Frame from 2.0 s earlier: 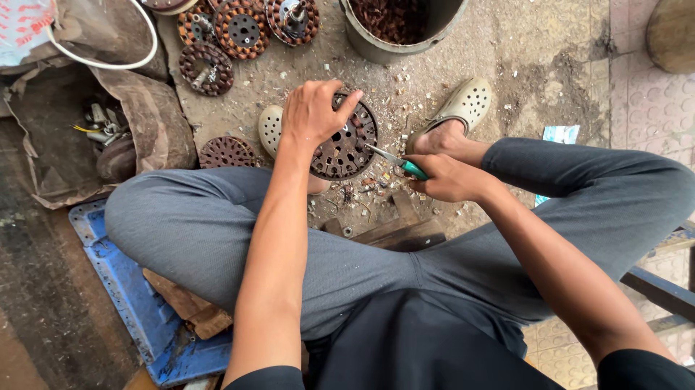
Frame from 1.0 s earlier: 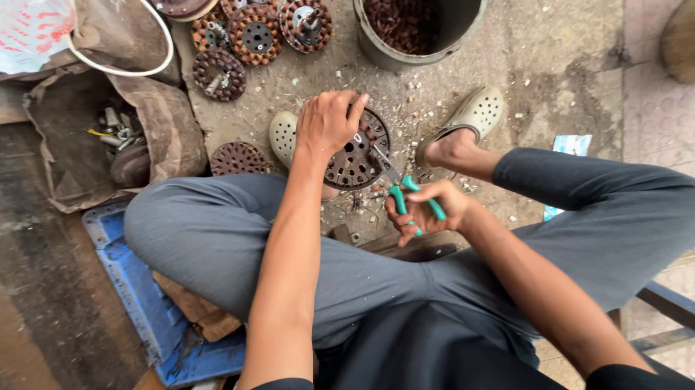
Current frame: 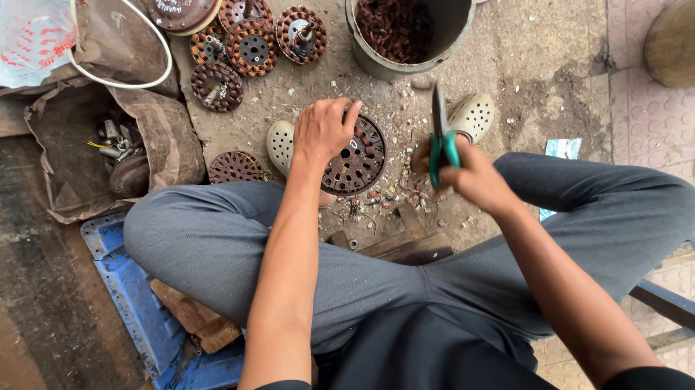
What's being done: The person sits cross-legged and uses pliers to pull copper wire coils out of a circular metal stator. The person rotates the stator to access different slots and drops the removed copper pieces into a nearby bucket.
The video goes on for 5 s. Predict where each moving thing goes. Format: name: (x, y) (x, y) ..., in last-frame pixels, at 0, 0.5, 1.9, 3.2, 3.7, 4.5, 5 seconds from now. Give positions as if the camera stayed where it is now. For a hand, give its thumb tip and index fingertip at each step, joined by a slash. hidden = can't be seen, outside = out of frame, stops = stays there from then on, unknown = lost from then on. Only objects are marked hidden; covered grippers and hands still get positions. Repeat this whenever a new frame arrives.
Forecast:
green-handled pliers: (442, 139) (427, 143) (405, 147) (445, 134) (438, 94) (413, 153) (410, 150)
copper coil piece: hidden hidden (368, 151) (444, 86) hidden hidden hidden
left hand: (356, 103)/(347, 106) (358, 98)/(347, 100) (356, 95)/(354, 100) (365, 100)/(353, 104) (363, 100)/(351, 101) (328, 112)/(307, 115) (348, 99)/(331, 96)
right hand: (445, 182)/(428, 155) (434, 170)/(419, 156) (416, 155)/(426, 156) (433, 169)/(422, 152) (437, 123)/(433, 120) (425, 164)/(412, 140) (416, 161)/(427, 164)

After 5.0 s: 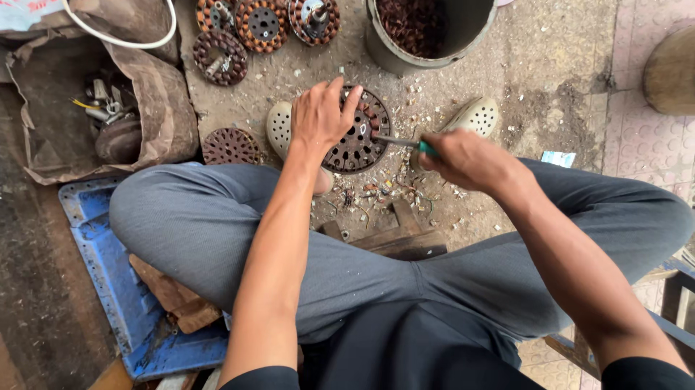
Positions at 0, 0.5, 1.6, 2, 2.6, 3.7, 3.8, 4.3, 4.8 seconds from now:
green-handled pliers: (415, 145) (418, 147) (477, 62) (440, 134) (419, 156) (404, 173) (406, 169) (417, 144) (407, 163)
round slotted metal stator: (352, 132) (360, 129) (359, 121) (361, 119) (361, 119) (370, 123) (370, 123) (375, 117) (369, 114)
copper coil piece: (375, 135) (382, 139) (482, 8) hidden hidden hidden hidden hidden hidden
left hand: (357, 87)/(340, 82) (372, 83)/(360, 89) (346, 63)/(325, 54) (363, 76)/(352, 64) (366, 68)/(362, 74) (384, 69)/(376, 72) (386, 71)/(376, 78) (381, 62)/(372, 75) (380, 60)/(365, 77)
right hand: (420, 157)/(429, 162) (419, 158)/(423, 154) (472, 97)/(479, 60) (444, 159)/(434, 138) (422, 175)/(418, 156) (403, 180)/(391, 188) (395, 191)/(391, 192) (422, 152)/(436, 141) (405, 176)/(399, 174)

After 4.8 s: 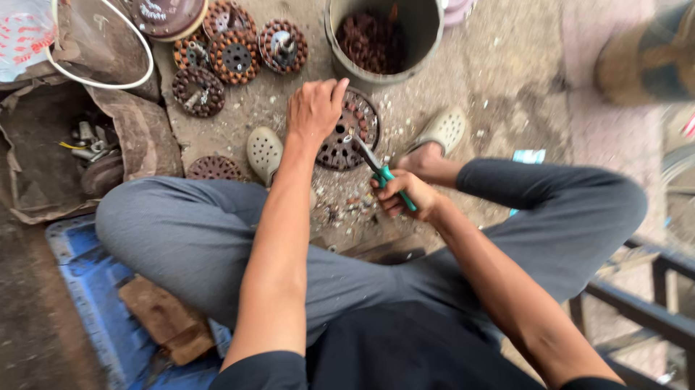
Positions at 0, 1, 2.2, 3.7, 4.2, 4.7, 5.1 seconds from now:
green-handled pliers: (381, 173) (369, 199) (452, 67) (396, 159) (393, 178) (423, 72) (425, 152)
round slotted metal stator: (342, 131) (344, 146) (344, 141) (346, 139) (346, 137) stops
copper coil piece: hidden hidden hidden (367, 147) (375, 145) (416, 42) hidden
left hand: (346, 81)/(335, 97) (354, 94)/(335, 108) (352, 93)/(335, 103) (343, 89)/(326, 97) (335, 83)/(326, 99) (343, 86)/(330, 95) (351, 92)/(326, 107)
right hand: (380, 186)/(376, 184) (370, 202)/(371, 201) (446, 86)/(452, 49) (412, 173)/(405, 158) (387, 190)/(382, 198) (432, 97)/(441, 55) (423, 182)/(410, 156)

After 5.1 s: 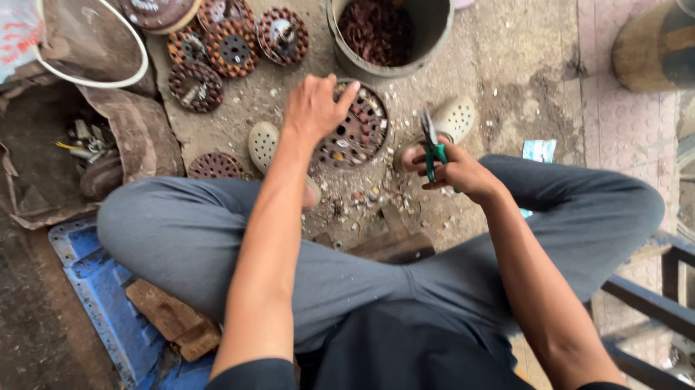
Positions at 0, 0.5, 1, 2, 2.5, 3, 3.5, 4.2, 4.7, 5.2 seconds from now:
green-handled pliers: (432, 146) (397, 168) (399, 173) (375, 158) (391, 167) (384, 158) (370, 153) (399, 183) (395, 185) (460, 65)
copper coil piece: hidden (362, 148) (362, 148) (362, 148) (362, 148) (362, 148) (368, 148) (377, 147) (376, 160) (485, 12)
left hand: (355, 85)/(329, 100) (361, 99)/(336, 72) (360, 107)/(338, 77) (361, 108)/(339, 79) (360, 106)/(338, 77) (361, 107)/(339, 78) (359, 105)/(339, 77) (366, 110)/(344, 82) (365, 101)/(344, 77) (364, 101)/(342, 77)
right hand: (431, 177)/(417, 150) (404, 184)/(397, 161) (415, 189)/(408, 170) (400, 183)/(380, 127) (412, 189)/(384, 147) (424, 185)/(387, 146) (414, 186)/(387, 143) (399, 186)/(382, 181) (401, 198)/(396, 180) (441, 76)/(447, 54)

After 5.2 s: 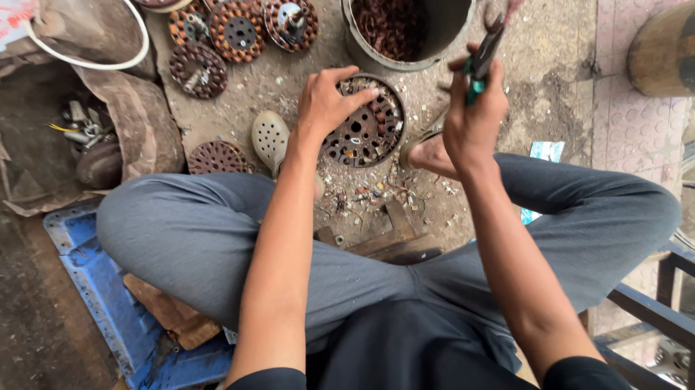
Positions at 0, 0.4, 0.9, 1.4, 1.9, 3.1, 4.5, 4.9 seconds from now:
green-handled pliers: (480, 63) (437, 179) (411, 142) (406, 135) (404, 184) (424, 141) (404, 165) (401, 144)
copper coil piece: hidden (381, 127) (381, 127) (377, 126) (379, 151) hidden hidden hidden
left hand: (374, 95)/(352, 67) (377, 93)/(356, 66) (374, 94)/(350, 68) (379, 92)/(348, 61) (381, 93)/(352, 65) (330, 83)/(310, 83) (371, 75)/(340, 65) (368, 77)/(348, 75)
right hand: (459, 74)/(467, 51) (431, 195)/(424, 185) (412, 152)/(416, 145) (411, 151)/(422, 147) (401, 188)/(390, 198) (424, 158)/(422, 144) (396, 164)/(390, 178) (397, 158)/(412, 159)

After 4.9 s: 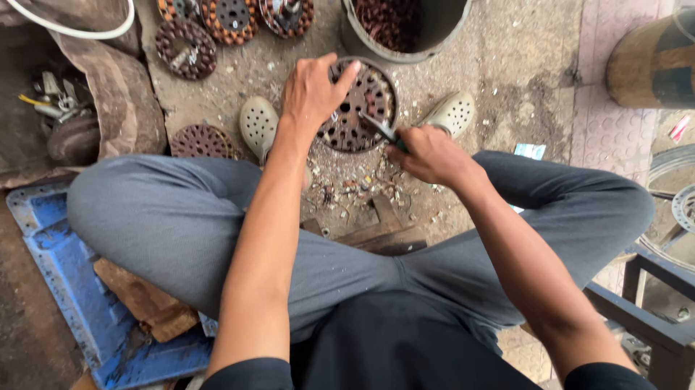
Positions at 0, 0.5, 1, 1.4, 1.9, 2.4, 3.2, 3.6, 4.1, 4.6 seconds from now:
green-handled pliers: (392, 136) (390, 155) (405, 147) (382, 170) (384, 154) (415, 180) (416, 85) (412, 118) (396, 143) (394, 149)
copper coil piece: (364, 117) (371, 123) (376, 125) (371, 131) (371, 120) (402, 128) (401, 51) hidden hidden hidden
left hand: (363, 67)/(342, 65) (371, 68)/(344, 54) (376, 68)/(346, 56) (368, 73)/(343, 59) (366, 74)/(341, 62) (373, 67)/(345, 56) (337, 50)/(331, 48) (317, 65)/(298, 61) (356, 81)/(330, 54) (355, 83)/(329, 57)
right hand: (388, 150)/(402, 153) (382, 172)/(400, 148) (421, 179)/(414, 154) (399, 212)/(378, 186) (394, 154)/(397, 161) (412, 191)/(409, 200) (418, 103)/(423, 90) (411, 136)/(410, 117) (412, 160)/(410, 146) (416, 171)/(417, 158)

